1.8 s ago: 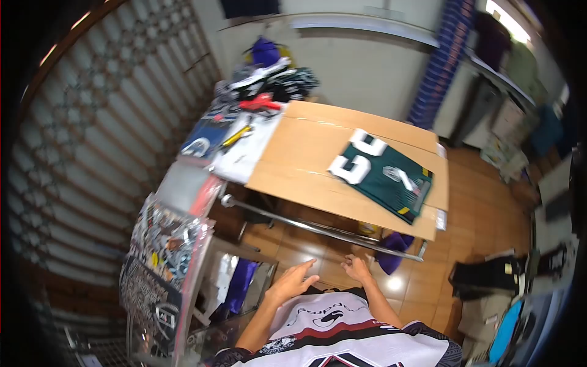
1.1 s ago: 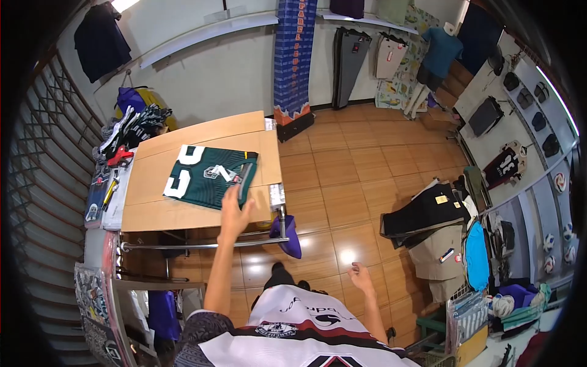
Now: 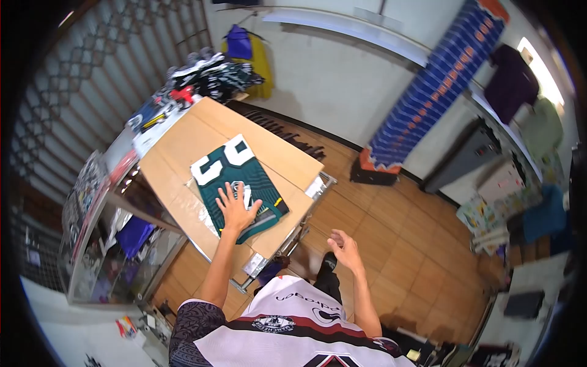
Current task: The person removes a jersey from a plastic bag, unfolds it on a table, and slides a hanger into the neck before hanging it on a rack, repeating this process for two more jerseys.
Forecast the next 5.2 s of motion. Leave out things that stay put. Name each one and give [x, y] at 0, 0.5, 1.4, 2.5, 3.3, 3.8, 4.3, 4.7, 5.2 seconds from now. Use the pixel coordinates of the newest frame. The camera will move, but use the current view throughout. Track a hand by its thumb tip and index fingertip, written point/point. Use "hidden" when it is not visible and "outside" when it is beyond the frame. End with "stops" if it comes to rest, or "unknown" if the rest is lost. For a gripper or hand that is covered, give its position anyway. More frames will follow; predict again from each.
green number 83 jersey: [238, 188] [234, 188] [237, 179] [249, 196] [255, 193] [384, 233] [430, 258] [410, 259] [343, 237]
left hand: [260, 203]/[239, 183] [278, 199]/[258, 190] [240, 224]/[230, 224] [201, 183]/[190, 179] [267, 252]/[265, 249] [390, 312]/[384, 314] [428, 311]/[417, 336] [355, 343]/[346, 344] [235, 294]/[228, 307]
right hand: [329, 240]/[334, 231] [286, 157]/[284, 152] [245, 162]/[245, 154] [236, 150]/[232, 140] [321, 188]/[318, 181] [440, 193]/[446, 180] [463, 178]/[471, 151] [436, 143]/[434, 139] [366, 115]/[368, 113]

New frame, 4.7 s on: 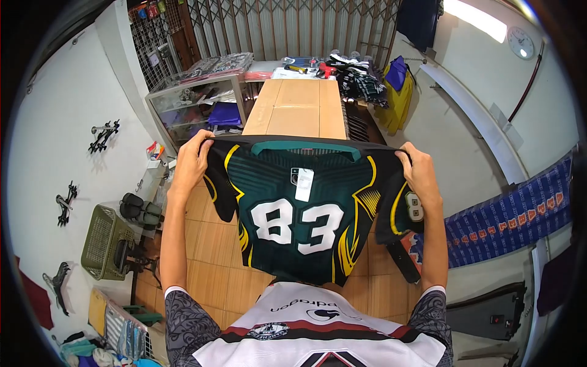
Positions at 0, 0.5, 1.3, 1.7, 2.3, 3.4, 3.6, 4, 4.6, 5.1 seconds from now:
green number 83 jersey: [298, 209] [291, 165] [292, 154] [294, 148] [294, 145] [294, 145] [294, 145] [294, 145] [294, 145] [298, 153]
black M&S hanger: hidden hidden hidden hidden [367, 134] [374, 158] [383, 147] [406, 115] [327, 85] [322, 92]
left hand: [211, 140]/[209, 137] [223, 109]/[215, 114] [277, 126]/[267, 118] [280, 114]/[271, 107] [356, 141]/[353, 133] [369, 177]/[366, 181] [382, 177]/[378, 178] [384, 147]/[381, 146] [306, 115]/[306, 118] [276, 107]/[274, 105]
right hand: [399, 152]/[403, 152] [371, 114]/[379, 119] [315, 127]/[328, 118] [315, 115]/[328, 108] [381, 182]/[381, 188] [377, 178]/[374, 180] [391, 170]/[390, 172] [429, 148]/[426, 149] [346, 118]/[348, 113] [338, 112]/[342, 110]

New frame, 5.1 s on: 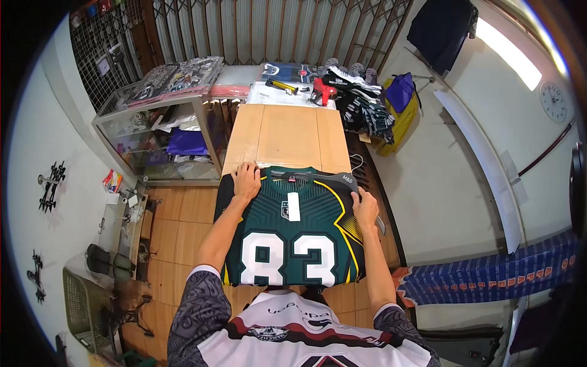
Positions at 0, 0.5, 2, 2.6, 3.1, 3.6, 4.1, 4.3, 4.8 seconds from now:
green number 83 jersey: [290, 229] [287, 231] [285, 229] [288, 229] [289, 229] [299, 234] [392, 312] [425, 349] outside
black M&S hanger: [343, 181] [291, 171] [271, 169] [299, 162] [297, 162] [340, 169] [491, 342] hidden hidden
left hand: [259, 171]/[256, 166] [258, 169]/[256, 164] [276, 174]/[273, 164] [299, 165]/[297, 155] [262, 175]/[259, 168] [282, 173]/[283, 164] [436, 293]/[445, 282] [464, 346]/[473, 339] outside
right hand: [354, 193]/[359, 187] [305, 183]/[307, 176] [321, 199]/[329, 191] [318, 206]/[323, 199] [318, 206]/[322, 198] [358, 195]/[368, 186] [459, 330]/[463, 330] outside unknown

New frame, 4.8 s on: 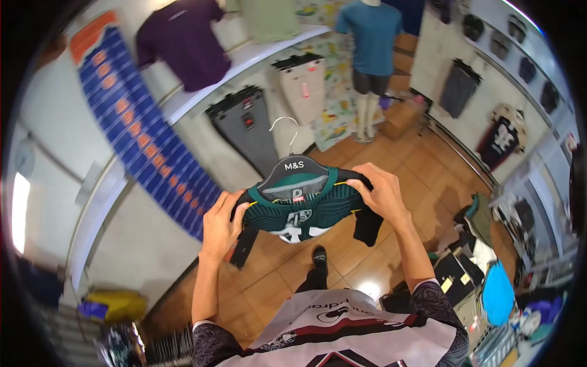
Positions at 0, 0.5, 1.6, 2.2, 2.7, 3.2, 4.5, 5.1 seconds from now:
green number 83 jersey: [301, 213] [389, 174] [475, 149] [500, 148] [508, 147] [510, 141] [504, 149] [504, 149]
black M&S hanger: [294, 168] [421, 109] [501, 122] [520, 126] [525, 128] [524, 122] [521, 119] [521, 119]
left hand: [248, 204]/[245, 193] [384, 107]/[384, 100] [485, 109]/[484, 108] [507, 112]/[506, 112] [514, 118]/[513, 118] [514, 115]/[512, 115] [474, 129]/[474, 128] [475, 135]/[473, 133]
right hand: [350, 182]/[356, 171] [445, 141]/[451, 141] [508, 144]/[510, 145] [525, 144]/[526, 145] [530, 143]/[531, 143] [530, 136]/[531, 136] [492, 175]/[494, 180] [462, 164]/[462, 171]

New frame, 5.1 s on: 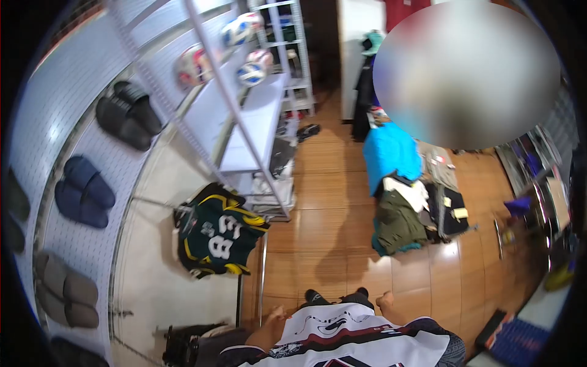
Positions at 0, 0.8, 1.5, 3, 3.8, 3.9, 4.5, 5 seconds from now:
left hand: [283, 303]/[284, 307] [408, 296]/[406, 299] [486, 271]/[483, 272] [509, 186]/[507, 188] [508, 160]/[508, 161] [509, 154]/[508, 154] [543, 166]/[542, 168] [567, 175]/[568, 177]
right hand: [375, 298]/[383, 290] [421, 351]/[426, 353] [454, 334]/[453, 335] [518, 232]/[517, 233] [521, 185]/[522, 186] [525, 184]/[525, 186] [548, 173]/[550, 176] [563, 187]/[564, 189]

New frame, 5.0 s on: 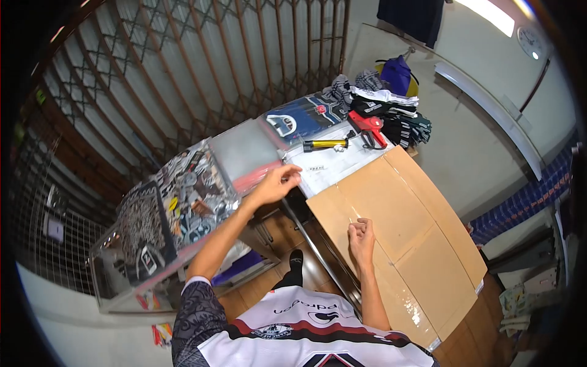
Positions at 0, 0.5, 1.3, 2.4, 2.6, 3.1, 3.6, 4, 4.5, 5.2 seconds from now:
blue jersey in clear plastic bag: [305, 118] [305, 119] [305, 121] [368, 120] [410, 151] [411, 241] [415, 250] stops
left hand: [298, 180]/[300, 171] [281, 117]/[278, 109] [279, 115]/[275, 109] [366, 78]/[368, 79] [411, 110]/[413, 107] [388, 258]/[385, 245] [390, 278]/[384, 254] [412, 289]/[417, 269] [433, 303]/[437, 295] [434, 298]/[435, 295]
right hand: [353, 226]/[358, 220] [358, 206]/[368, 199] [347, 166]/[356, 162] [383, 155]/[383, 147] [427, 186]/[434, 175] [437, 289]/[438, 285] [428, 301]/[425, 299] [434, 300]/[430, 298] stops

